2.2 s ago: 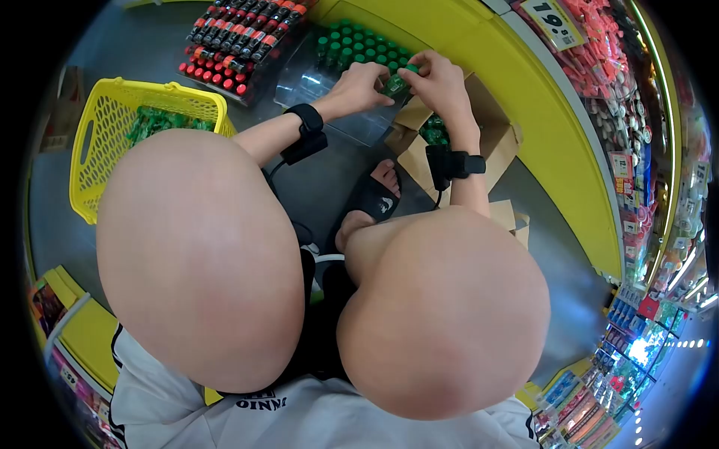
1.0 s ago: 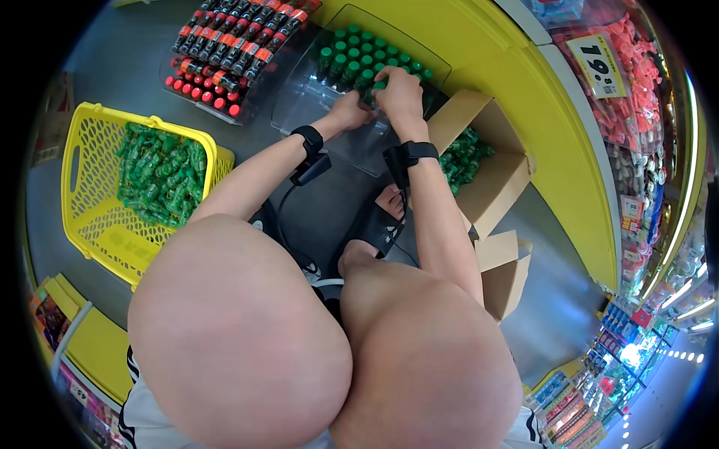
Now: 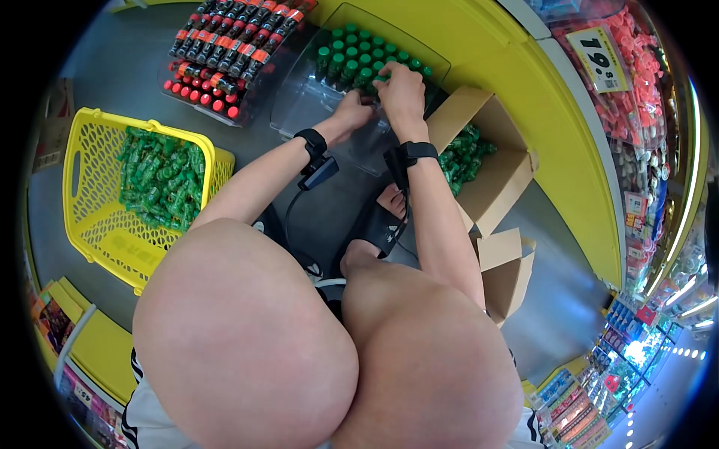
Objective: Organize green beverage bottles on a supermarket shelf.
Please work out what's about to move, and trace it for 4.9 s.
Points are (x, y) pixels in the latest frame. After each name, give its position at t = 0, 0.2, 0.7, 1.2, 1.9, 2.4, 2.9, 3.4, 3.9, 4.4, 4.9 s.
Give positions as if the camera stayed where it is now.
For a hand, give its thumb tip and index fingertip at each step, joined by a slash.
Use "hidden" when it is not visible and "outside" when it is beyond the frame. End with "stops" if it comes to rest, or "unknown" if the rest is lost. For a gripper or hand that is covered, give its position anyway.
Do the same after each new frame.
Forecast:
left hand: (376, 106)/(369, 90) (376, 104)/(375, 90) (371, 107)/(368, 90) (370, 108)/(365, 89) (373, 113)/(362, 89) (371, 116)/(360, 87) (372, 118)/(360, 92) (362, 110)/(364, 102) (388, 122)/(410, 119) (465, 153)/(470, 150) (465, 151)/(466, 150)

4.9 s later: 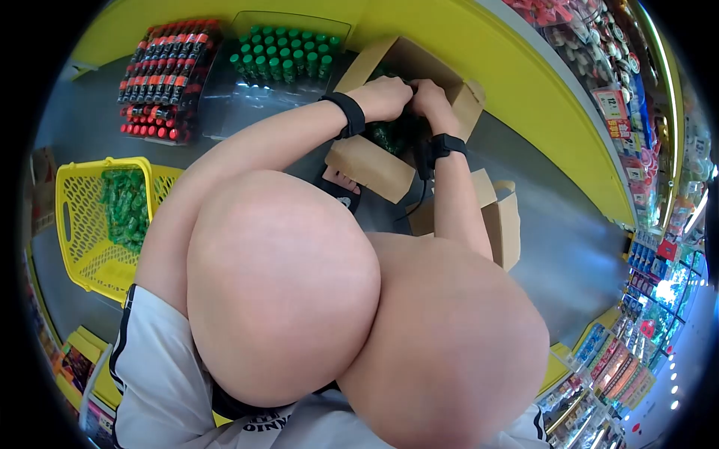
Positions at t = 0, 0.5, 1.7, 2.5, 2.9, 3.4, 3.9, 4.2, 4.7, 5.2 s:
small green soda bottle: hidden hidden (405, 96) (389, 105) (359, 92) (322, 86) (301, 78) (301, 88) (299, 80) (300, 78)
left hand: (390, 102)/(394, 101) (374, 109)/(384, 107) (375, 112)/(386, 108) (362, 112)/(375, 103) (328, 103)/(338, 87) (299, 100)/(305, 79) (301, 95)/(294, 80) (304, 104)/(298, 87) (306, 95)/(304, 84) (306, 92)/(312, 81)
right hand: (409, 103)/(405, 82) (413, 103)/(394, 85) (403, 100)/(405, 89) (405, 96)/(398, 90) (378, 91)/(374, 86) (338, 80)/(349, 70) (304, 63)/(312, 54) (302, 73)/(307, 62) (304, 70)/(303, 60) (305, 67)/(307, 58)

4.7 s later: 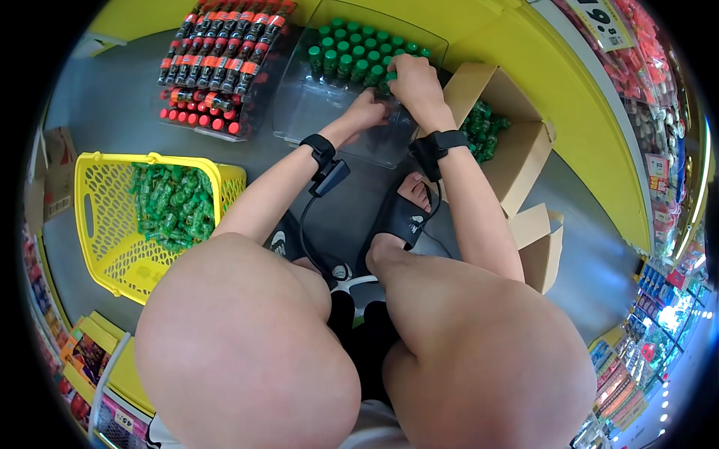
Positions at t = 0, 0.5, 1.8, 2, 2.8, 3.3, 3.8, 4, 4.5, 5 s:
left hand: (391, 104)/(383, 90) (390, 101)/(393, 89) (407, 98)/(408, 91) (419, 98)/(422, 93) (488, 127)/(491, 128) (481, 117)/(476, 107) (478, 111)/(473, 103) (478, 109)/(475, 100) (481, 111)/(480, 107) (479, 118)/(482, 116)
right hand: (395, 79)/(393, 67) (397, 76)/(398, 66) (408, 62)/(409, 64) (441, 69)/(441, 71) (493, 123)/(496, 115) (495, 120)/(482, 105) (487, 117)/(480, 109) (487, 117)/(482, 113) (495, 122)/(489, 124) (512, 132)/(505, 134)

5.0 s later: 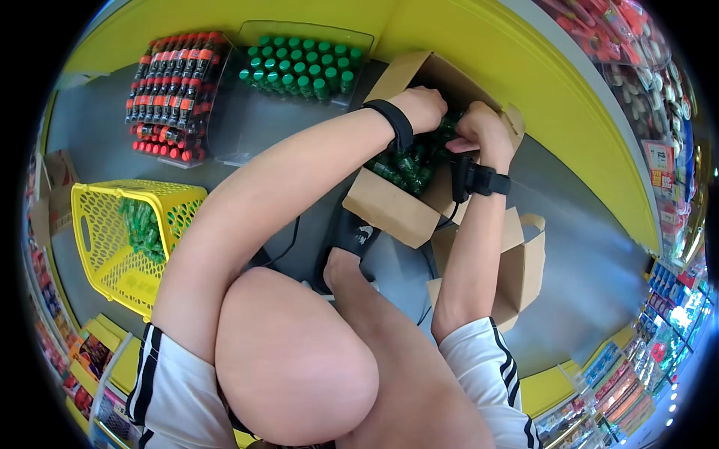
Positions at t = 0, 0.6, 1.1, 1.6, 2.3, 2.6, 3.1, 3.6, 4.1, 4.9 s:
small green soda bottle: (452, 121) (436, 125) (402, 107) (389, 117) (312, 99) (327, 99) (334, 102) stops
left hand: (421, 115)/(428, 113) (411, 121)/(409, 112) (373, 115)/(373, 93) (361, 120)/(365, 98) (314, 114)/(311, 91) (323, 122)/(322, 95) (336, 125)/(329, 101) (343, 129)/(337, 105) (345, 128)/(339, 98) (329, 127)/(330, 96)
right hand: (468, 127)/(460, 130) (456, 125)/(449, 116) (429, 108)/(426, 101) (415, 124)/(415, 112) (309, 92)/(323, 87) (328, 90)/(341, 83) (337, 90)/(344, 79) stops

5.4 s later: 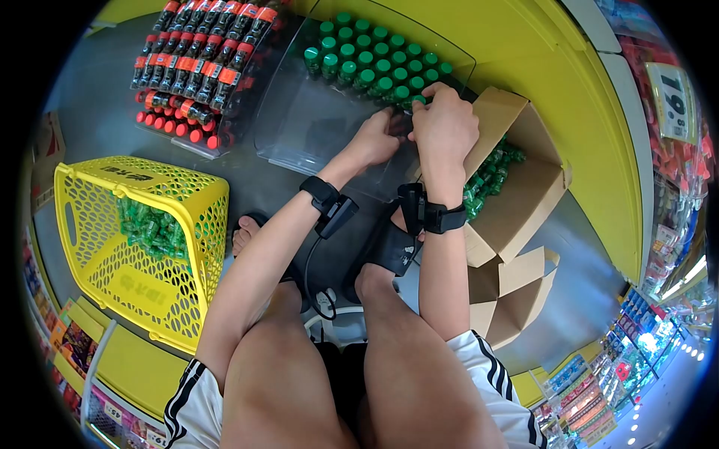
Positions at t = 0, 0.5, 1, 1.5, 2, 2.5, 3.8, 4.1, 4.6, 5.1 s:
left hand: (397, 135)/(398, 104) (397, 138)/(402, 112) (388, 132)/(410, 119) (418, 148)/(436, 139) (492, 174)/(502, 172) (490, 188)/(487, 189) (468, 186)/(462, 184) (464, 187)/(457, 185) (467, 186)/(461, 186) (483, 196)/(491, 194)
right hand: (421, 99)/(429, 93) (421, 97)/(431, 90) (403, 88)/(403, 88) (447, 129)/(447, 124) (508, 187)/(508, 177) (490, 200)/(495, 187) (471, 213)/(475, 201) (476, 213)/(475, 200) (479, 211)/(477, 198) (490, 211)/(488, 186)

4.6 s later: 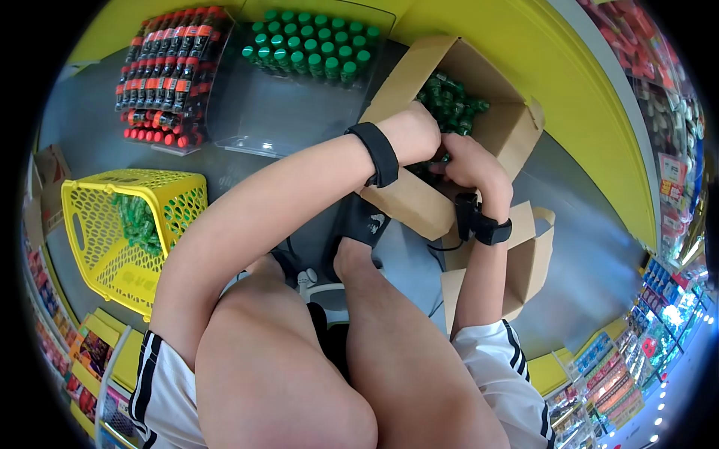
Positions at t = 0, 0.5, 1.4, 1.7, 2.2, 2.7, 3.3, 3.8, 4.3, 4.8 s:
small green soda bottle: hidden hidden (399, 113) (368, 102) (277, 83) (250, 83) (246, 87) (243, 82) stops
left hand: (418, 141)/(411, 142) (418, 140)/(427, 136) (382, 118)/(385, 97) (351, 133)/(350, 95) (282, 108)/(269, 84) (259, 96)/(253, 77) (262, 86)/(261, 81) (261, 82)/(262, 78) (258, 81)/(261, 73) (258, 82)/(262, 71)
right hand: (439, 166)/(436, 154) (445, 162)/(438, 136) (384, 122)/(405, 80) (356, 108)/(372, 70) (271, 81)/(267, 56) (248, 80)/(237, 69) (240, 79)/(232, 72) (239, 77)/(234, 66) (242, 70)/(242, 58) (241, 72)/(241, 57)

